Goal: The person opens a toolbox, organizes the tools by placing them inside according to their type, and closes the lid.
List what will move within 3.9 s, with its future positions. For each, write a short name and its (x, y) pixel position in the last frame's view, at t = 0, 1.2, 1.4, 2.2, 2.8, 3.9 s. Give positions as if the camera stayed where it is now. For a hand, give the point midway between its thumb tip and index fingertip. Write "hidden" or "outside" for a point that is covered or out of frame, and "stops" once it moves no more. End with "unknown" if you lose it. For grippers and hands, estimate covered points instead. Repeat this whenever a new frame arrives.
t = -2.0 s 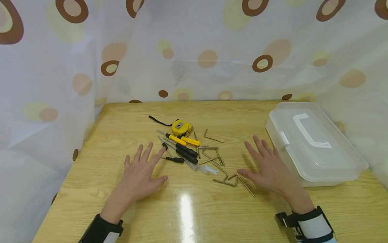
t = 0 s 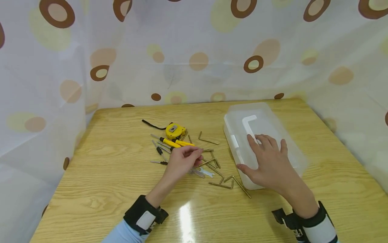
white plastic toolbox with clear lid: (262, 145) (250, 149) (250, 148) (251, 150) stops
left hand: (207, 150) (223, 143) (223, 144) (225, 141) (222, 151) (217, 157)
right hand: (245, 150) (228, 157) (229, 156) (231, 153) (234, 149) (289, 123)

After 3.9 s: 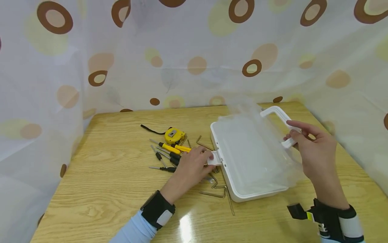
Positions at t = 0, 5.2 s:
white plastic toolbox with clear lid: (252, 155) (264, 143)
left hand: (217, 161) (242, 165)

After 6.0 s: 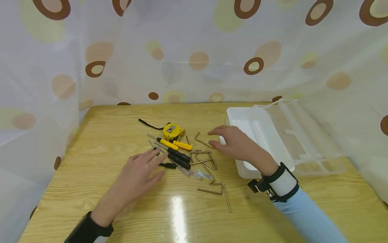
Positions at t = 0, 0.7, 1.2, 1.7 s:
yellow tape measure: (173, 132) (172, 132) (173, 135) (179, 142)
left hand: (174, 163) (138, 180) stops
right hand: (213, 138) (174, 133) (175, 136) (181, 145)

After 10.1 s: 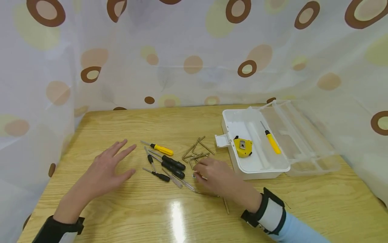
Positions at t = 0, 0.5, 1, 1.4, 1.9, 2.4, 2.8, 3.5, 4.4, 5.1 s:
small black screwdriver: (160, 176) (159, 175) (170, 182) (171, 175) (208, 138) (251, 127) (273, 133) (274, 135) (289, 135) (289, 135)
double-ended screwdriver with short black grip: (150, 159) (150, 159) (146, 164) (145, 169) stops
left hand: (143, 157) (122, 160) (124, 160) (127, 162) (135, 163) (155, 166) (161, 168) (159, 169) (158, 171) (155, 171)
right hand: (199, 170) (170, 182) (180, 179) (182, 173) (213, 141) (253, 130) (271, 133) (274, 137) (206, 156) (187, 173)

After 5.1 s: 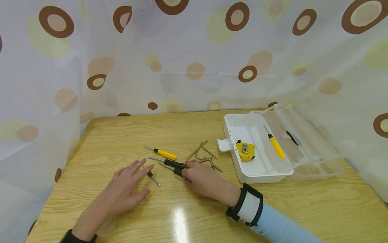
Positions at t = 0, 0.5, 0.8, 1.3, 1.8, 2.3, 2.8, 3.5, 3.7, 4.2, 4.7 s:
large black-handled screwdriver: (179, 171) (182, 168) (187, 161) (227, 141) (271, 134) (280, 142) (285, 139) (288, 144) stops
clear-handled tester screwdriver: (191, 185) (191, 185) (191, 185) (191, 185) (191, 185) (191, 185) (191, 185) (191, 185) (191, 185) (186, 183) (197, 166)
left hand: (158, 175) (153, 173) (151, 172) (166, 171) (181, 176) (186, 181) (175, 176) (145, 164) (143, 164) (145, 165) (146, 167)
right hand: (190, 177) (191, 172) (197, 164) (233, 146) (273, 140) (283, 146) (273, 146) (220, 174) (207, 183) (195, 187) (204, 166)

